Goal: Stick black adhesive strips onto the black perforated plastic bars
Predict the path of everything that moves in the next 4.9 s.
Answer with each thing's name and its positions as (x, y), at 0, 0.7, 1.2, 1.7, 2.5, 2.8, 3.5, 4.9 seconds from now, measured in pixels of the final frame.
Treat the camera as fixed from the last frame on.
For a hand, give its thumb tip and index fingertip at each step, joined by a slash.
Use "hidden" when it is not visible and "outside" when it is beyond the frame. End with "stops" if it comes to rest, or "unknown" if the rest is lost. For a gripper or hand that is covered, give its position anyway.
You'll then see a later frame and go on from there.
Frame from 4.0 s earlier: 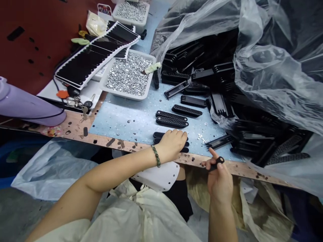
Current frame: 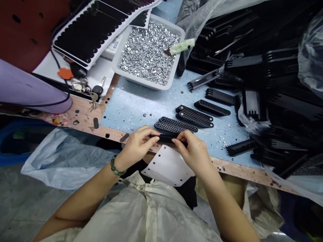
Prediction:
empty white backing sheet: (169, 166) (165, 165) (172, 180) (266, 206) hidden hidden hidden hidden
long sheet of black adhesive strips: (101, 24) (101, 24) (101, 24) (101, 24) (101, 24) (98, 14) (107, 135) (155, 187)
short sheet of black adhesive strips: hidden hidden hidden hidden hidden hidden (129, 98) (217, 194)
left hand: (158, 137)/(160, 136) (151, 142)/(146, 130) (175, 190)/(176, 191) (169, 191)/(175, 186) (135, 129)/(146, 115) (110, 33)/(93, 16) (102, 175)/(118, 150) (146, 219)/(150, 223)
right hand: (175, 139)/(180, 140) (174, 176)/(187, 158) (185, 190)/(180, 177) (277, 203)/(276, 206) (196, 82)/(186, 78) (194, 114)/(185, 109) (194, 75)/(153, 76) (228, 198)/(216, 182)

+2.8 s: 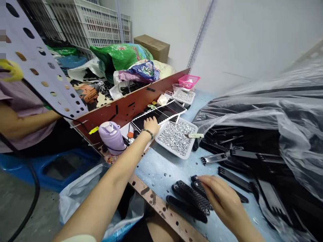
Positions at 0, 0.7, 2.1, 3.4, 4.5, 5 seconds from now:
long sheet of black adhesive strips: (157, 116) (153, 182) outside outside outside outside
short sheet of black adhesive strips: hidden (168, 161) outside (210, 210) outside outside
left hand: (160, 124)/(156, 117) (145, 211)/(160, 193) outside (201, 225)/(198, 206) outside outside
right hand: (205, 186)/(199, 180) (202, 167)/(183, 157) outside outside outside outside

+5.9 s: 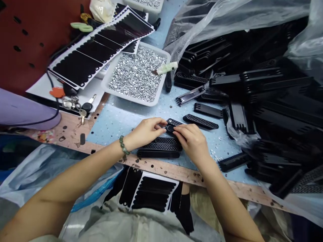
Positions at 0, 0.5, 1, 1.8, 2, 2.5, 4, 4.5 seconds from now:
short sheet of black adhesive strips: (154, 193) (154, 193) (154, 193) (154, 193) (156, 192) (162, 191) stops
black adhesive strip: (174, 130) (175, 130) (178, 133) (183, 134) (183, 134) (183, 134) hidden hidden
black adhesive strip: hidden hidden hidden hidden hidden (153, 191) (175, 120) (181, 123)
left hand: (165, 130)/(167, 126) (172, 130)/(173, 128) (171, 132)/(171, 132) (153, 141)/(154, 140) (133, 194)/(136, 188) (147, 200)/(144, 208) (172, 122)/(176, 118) (174, 122)/(173, 122)
right hand: (176, 133)/(173, 130) (177, 134)/(175, 129) (188, 135)/(186, 134) (181, 189)/(182, 191) (176, 191)/(179, 184) (157, 203)/(153, 195) (177, 121)/(175, 119) (192, 124)/(189, 124)

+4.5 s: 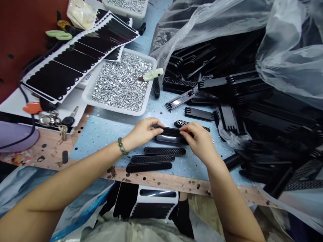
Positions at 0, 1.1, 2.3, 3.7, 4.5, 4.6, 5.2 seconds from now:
black perforated plastic bar: (152, 159) (152, 159) (152, 159) (152, 159) (145, 164) (144, 164) (151, 163)
black perforated plastic bar: (172, 140) (166, 146) (173, 140) (161, 143) stops
black perforated plastic bar: (173, 132) (167, 140) (173, 135) (161, 135) stops
short sheet of black adhesive strips: (155, 203) (155, 203) (155, 203) (153, 209) (143, 205) stops
black adhesive strip: (172, 131) (167, 141) hidden hidden hidden hidden hidden
black adhesive strip: (158, 194) (158, 194) (158, 194) (152, 192) (142, 159) (142, 159) (152, 160)
left hand: (164, 131)/(164, 130) (157, 178)/(161, 140) (168, 144)/(176, 127) (139, 207)/(141, 213) (133, 161)/(139, 156) (133, 161)/(140, 155) (140, 160)/(141, 158)
right hand: (183, 131)/(180, 131) (184, 146)/(179, 136) (178, 145)/(176, 130) (168, 205)/(162, 204) (145, 164)/(140, 161) (144, 164)/(140, 161) (165, 161)/(163, 163)

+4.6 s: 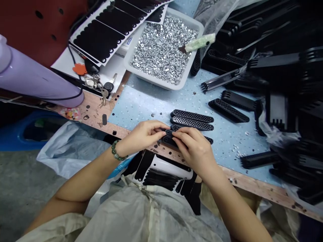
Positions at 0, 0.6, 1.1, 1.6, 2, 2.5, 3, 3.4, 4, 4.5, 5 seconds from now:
black perforated plastic bar: (174, 139) (181, 139) (182, 139) (185, 138) (187, 141) stops
short sheet of black adhesive strips: (167, 174) (167, 174) (167, 174) (167, 174) (166, 171) (170, 180) (169, 176) stops
black adhesive strip: (171, 134) (181, 137) (182, 137) (184, 137) (187, 140) (187, 140) hidden hidden hidden hidden hidden
black adhesive strip: hidden hidden hidden hidden hidden (189, 173) (183, 130) (180, 129) (180, 128) (190, 133) (189, 133)
left hand: (166, 134)/(171, 130) (173, 134)/(172, 133) (173, 133)/(171, 134) (173, 134)/(172, 133) (158, 168)/(157, 161) (159, 174)/(166, 175) (167, 129)/(174, 125) (176, 128)/(182, 124) (180, 130)/(180, 127) (181, 130)/(184, 129) (180, 130)/(184, 129)
right hand: (176, 138)/(172, 135) (196, 140)/(194, 141) (196, 140)/(195, 142) (195, 140)/(207, 138) (178, 180)/(174, 176) (196, 175)/(190, 171) (193, 136)/(189, 132) (189, 134)/(183, 130) (187, 134)/(184, 129) (206, 134)/(203, 135) (205, 131)/(205, 131)

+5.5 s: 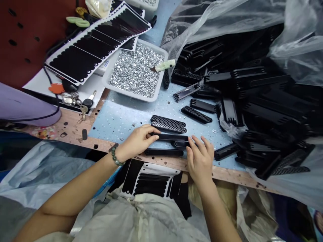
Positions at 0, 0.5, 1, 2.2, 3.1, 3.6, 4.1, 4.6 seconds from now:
black perforated plastic bar: (184, 145) (186, 148) (177, 146) stops
short sheet of black adhesive strips: (154, 182) (154, 182) (154, 182) (163, 180) (152, 180) stops
black adhesive strip: hidden hidden hidden (151, 185) (158, 124) (156, 124) (165, 126) (167, 127)
left hand: (158, 135)/(160, 134) (173, 160)/(175, 142) (177, 155)/(181, 140) (146, 191)/(149, 190) (152, 126)/(152, 120) (156, 125)/(159, 121) (159, 127)/(158, 127) (158, 129)/(157, 129)
right hand: (189, 149)/(188, 138) (187, 140)/(187, 134) (186, 139)/(187, 137) (155, 192)/(151, 182) (162, 127)/(161, 125) (157, 125)/(156, 125) (176, 127)/(175, 129) (175, 127)/(177, 129)

